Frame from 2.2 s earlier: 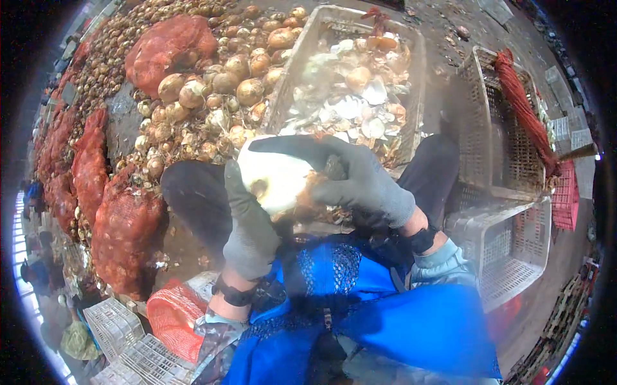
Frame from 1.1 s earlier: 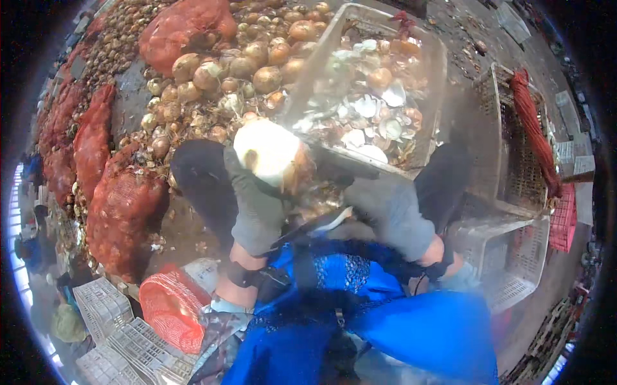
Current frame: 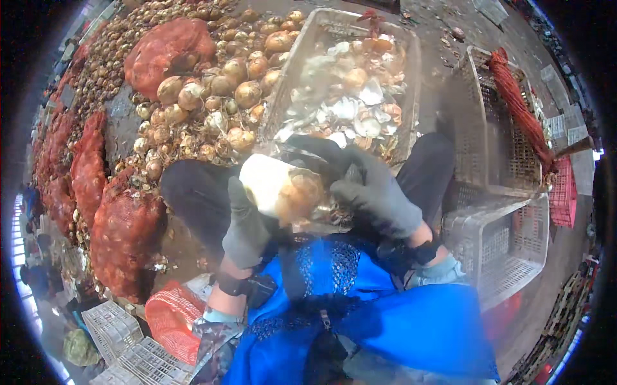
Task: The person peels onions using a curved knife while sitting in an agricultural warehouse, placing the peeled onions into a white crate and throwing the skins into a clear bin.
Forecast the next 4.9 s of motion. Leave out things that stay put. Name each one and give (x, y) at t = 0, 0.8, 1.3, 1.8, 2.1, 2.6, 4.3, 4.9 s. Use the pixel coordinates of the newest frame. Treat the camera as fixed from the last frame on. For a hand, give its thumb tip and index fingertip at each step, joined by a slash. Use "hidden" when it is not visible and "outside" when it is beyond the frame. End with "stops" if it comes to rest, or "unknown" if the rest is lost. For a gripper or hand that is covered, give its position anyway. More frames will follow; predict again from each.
large white onion: (280, 189) (296, 198) (291, 194) (285, 186) (255, 177) (293, 160) (296, 184) (261, 175)
curved knife: (330, 154) (314, 174) (311, 175) (288, 192) (304, 215) hidden (310, 171) (392, 122)
left hand: (228, 180)/(280, 165) (272, 194)/(292, 168) (258, 194)/(299, 179) (255, 196)/(280, 169) (211, 176)/(255, 159) (227, 161)/(271, 141) (305, 208)/(292, 167) (218, 183)/(264, 165)
right hand: (329, 190)/(332, 160) (320, 209)/(323, 185) (310, 217)/(330, 181) (301, 215)/(326, 192) (319, 214)/(338, 192) (328, 168)/(320, 159) (317, 199)/(324, 167) (388, 140)/(408, 124)

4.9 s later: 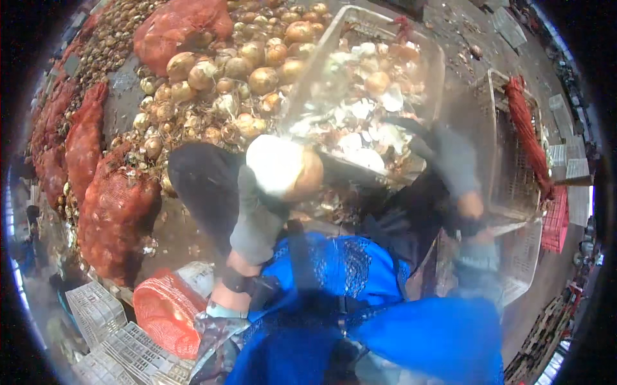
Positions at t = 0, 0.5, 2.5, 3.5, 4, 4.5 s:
large white onion: (283, 167) (313, 183) (270, 129) (318, 181) (326, 196) (325, 193)
curved knife: (416, 132) (337, 161) (395, 124) (367, 131) (340, 179) (338, 181)
left hand: (237, 172)/(285, 157) (267, 182)/(319, 156) (269, 143)/(264, 114) (271, 208)/(293, 170) (297, 194)/(324, 168) (328, 219)/(321, 179)
right hand: (411, 148)/(431, 137) (339, 212)/(347, 161) (390, 132)/(383, 135) (368, 166)/(375, 144) (350, 221)/(355, 191) (339, 214)/(355, 196)

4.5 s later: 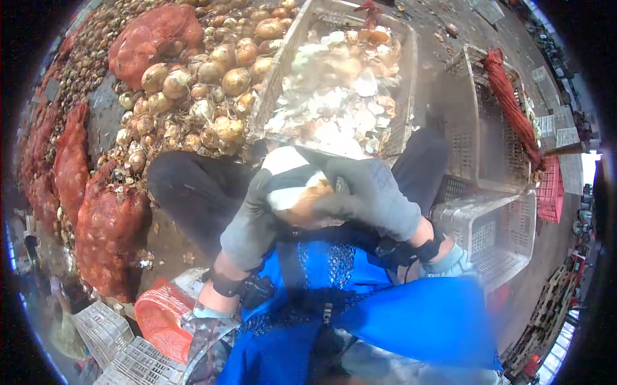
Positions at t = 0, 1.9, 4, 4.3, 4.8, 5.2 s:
large white onion: (299, 188) (230, 162) (266, 160) (258, 160) (274, 174) (272, 176)
curved knife: (310, 174) (379, 117) (348, 178) (340, 128) (328, 151) (332, 154)
left hand: (305, 213)/(292, 174) (251, 168)/(252, 141) (263, 159)/(267, 137) (288, 188)/(289, 160) (213, 180)/(263, 161) (211, 187)/(259, 167)
right hand: (314, 207)/(331, 187) (371, 127)/(391, 110) (352, 180)/(364, 155) (335, 164)/(343, 135) (308, 208)/(324, 156) (314, 207)/(320, 159)

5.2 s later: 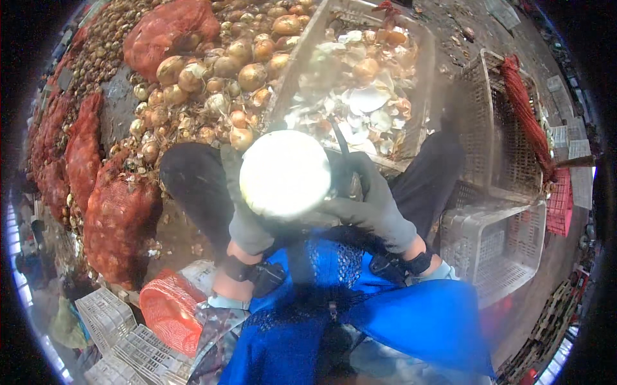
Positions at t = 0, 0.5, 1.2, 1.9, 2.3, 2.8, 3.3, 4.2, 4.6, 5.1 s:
large white onion: (284, 173) (305, 166) (303, 188) (277, 178) (270, 178) (276, 176) (250, 178) (297, 146) (253, 161) (273, 139)
curved knife: (345, 154) (343, 141) (341, 158) (327, 192) (306, 192) (306, 184) (322, 148) (353, 185) (401, 125) (378, 146)
left hand: (222, 181)/(271, 163) (280, 151)/(306, 139) (251, 186)/(296, 177) (243, 199)/(272, 170) (256, 211)/(269, 172) (288, 207)/(243, 146) (241, 201)/(258, 168) (296, 181)/(290, 126) (260, 203)/(247, 170) (310, 163)/(255, 108)
right hand: (324, 206)/(333, 158) (337, 172)/(326, 155) (353, 195)/(330, 165) (341, 211)/(352, 170) (337, 229)/(337, 196) (331, 221)/(329, 193) (335, 184)/(324, 200) (367, 185)/(344, 213) (398, 119)/(387, 139) (370, 172)/(383, 155)

